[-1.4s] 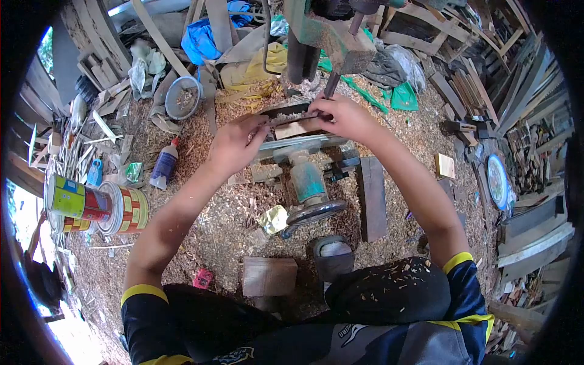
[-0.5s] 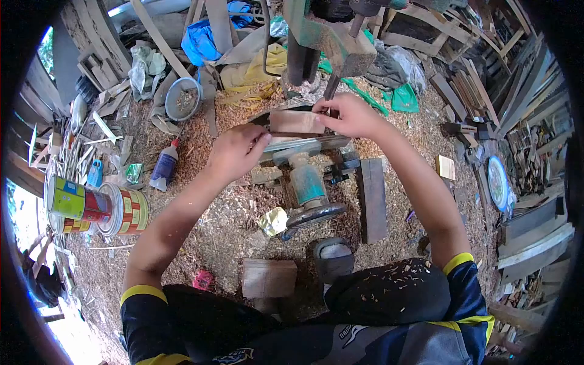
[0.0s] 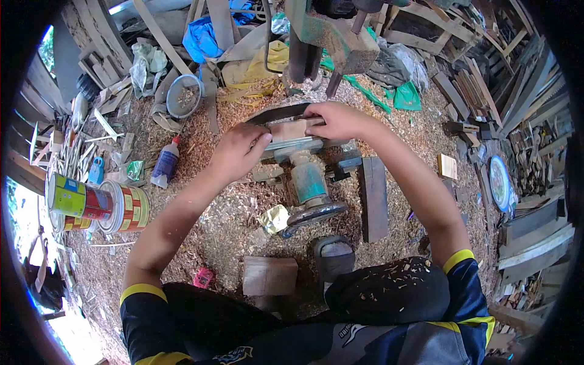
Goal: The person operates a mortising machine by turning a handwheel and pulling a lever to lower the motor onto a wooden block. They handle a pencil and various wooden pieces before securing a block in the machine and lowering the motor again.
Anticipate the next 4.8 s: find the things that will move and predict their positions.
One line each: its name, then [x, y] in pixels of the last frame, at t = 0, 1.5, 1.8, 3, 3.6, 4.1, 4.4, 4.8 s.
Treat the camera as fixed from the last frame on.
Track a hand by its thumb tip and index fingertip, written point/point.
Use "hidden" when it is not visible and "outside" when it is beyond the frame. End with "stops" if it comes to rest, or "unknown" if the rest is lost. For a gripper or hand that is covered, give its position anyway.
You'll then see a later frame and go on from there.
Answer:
small thin wooden pieces: [294, 129] [373, 132] [365, 148] [368, 153] stops
long brown wooden block: hidden [412, 133] [412, 133] [423, 126] [407, 131] [343, 119] [312, 118] [321, 116]
left hand: [269, 137]/[264, 136] [284, 145]/[287, 138] [290, 150]/[289, 145] [394, 179]/[394, 166] [332, 151]/[329, 139] [272, 154]/[280, 140] [269, 137]/[261, 121] [280, 134]/[269, 113]
right hand: [306, 132]/[307, 120] [382, 146]/[387, 135] [376, 179]/[373, 149] [402, 134]/[406, 123] [408, 141]/[409, 122] [356, 117]/[345, 96] [331, 114]/[324, 94] [355, 110]/[355, 93]

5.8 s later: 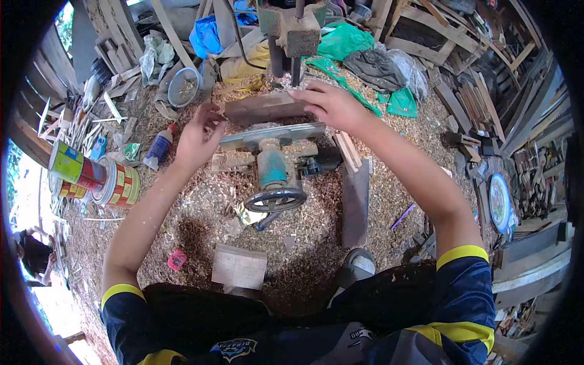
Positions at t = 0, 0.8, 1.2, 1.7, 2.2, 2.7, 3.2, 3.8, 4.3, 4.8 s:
long brown wooden block: [266, 108] [300, 103] [305, 107] [273, 103] [272, 105] stops
left hand: [224, 124]/[219, 112] [237, 141]/[243, 131] [233, 143]/[241, 131] [237, 118]/[227, 100] [234, 113]/[225, 99] [230, 115]/[220, 101] [230, 116]/[221, 101] [234, 147]/[232, 134] [230, 146]/[231, 137] [202, 188]/[195, 176]
right hand: [306, 111]/[291, 95] [341, 108]/[331, 88] [341, 109]/[329, 91] [312, 104]/[304, 88] [309, 105]/[302, 86] [308, 105]/[304, 83] [305, 106]/[304, 83] [314, 138]/[309, 122] [312, 135]/[310, 122] [326, 195]/[326, 184]

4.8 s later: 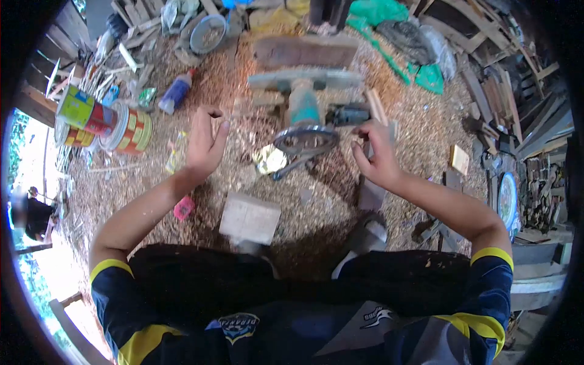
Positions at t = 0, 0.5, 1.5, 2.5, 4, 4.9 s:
thick slotted wooden block: [250, 219] [249, 219] [276, 205] [346, 180] [354, 73] [388, 57]
left hand: [225, 124]/[218, 112] [241, 206]/[240, 192] [250, 177]/[255, 199] [266, 196]/[290, 165] [299, 87]/[314, 29] [262, 84]/[282, 64]
right hand: [356, 145]/[359, 133] [273, 219]/[275, 205] [308, 226]/[293, 186] [387, 196]/[383, 140] [384, 104]/[383, 51] [411, 76]/[410, 38]

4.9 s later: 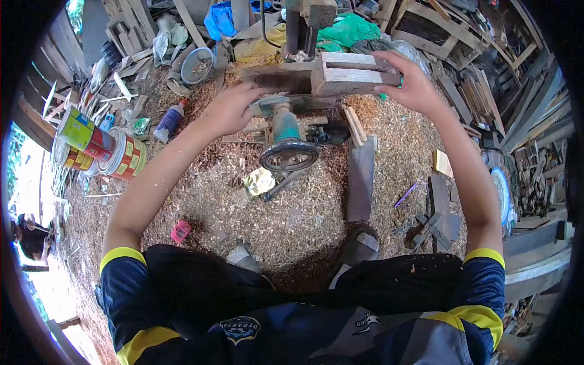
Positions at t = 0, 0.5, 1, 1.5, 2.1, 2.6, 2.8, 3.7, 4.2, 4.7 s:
thick slotted wooden block: [354, 75] [354, 72] [354, 74] [361, 76] [368, 75] [377, 70] [373, 69] [367, 70] [373, 74] [372, 71]
machine lever with black knob: [276, 189] [276, 189] [276, 189] [289, 178] [283, 179] [301, 178] [321, 173] [345, 171] [349, 177] [349, 177]
left hand: [248, 110]/[264, 91] [290, 141]/[292, 129] [303, 144]/[297, 129] [285, 188]/[280, 181] [271, 189]/[273, 186] [293, 195]/[288, 186] [323, 188]/[309, 180] [358, 190]/[355, 174] [287, 105]/[287, 90] [282, 103]/[287, 93]
right hand: [377, 88]/[373, 55] [376, 84]/[370, 51] [376, 86]/[371, 52] [383, 91]/[383, 58] [390, 91]/[391, 62] [401, 89]/[403, 60] [398, 85]/[397, 55] [382, 80]/[382, 51] [388, 89]/[392, 60] [388, 83]/[389, 52]

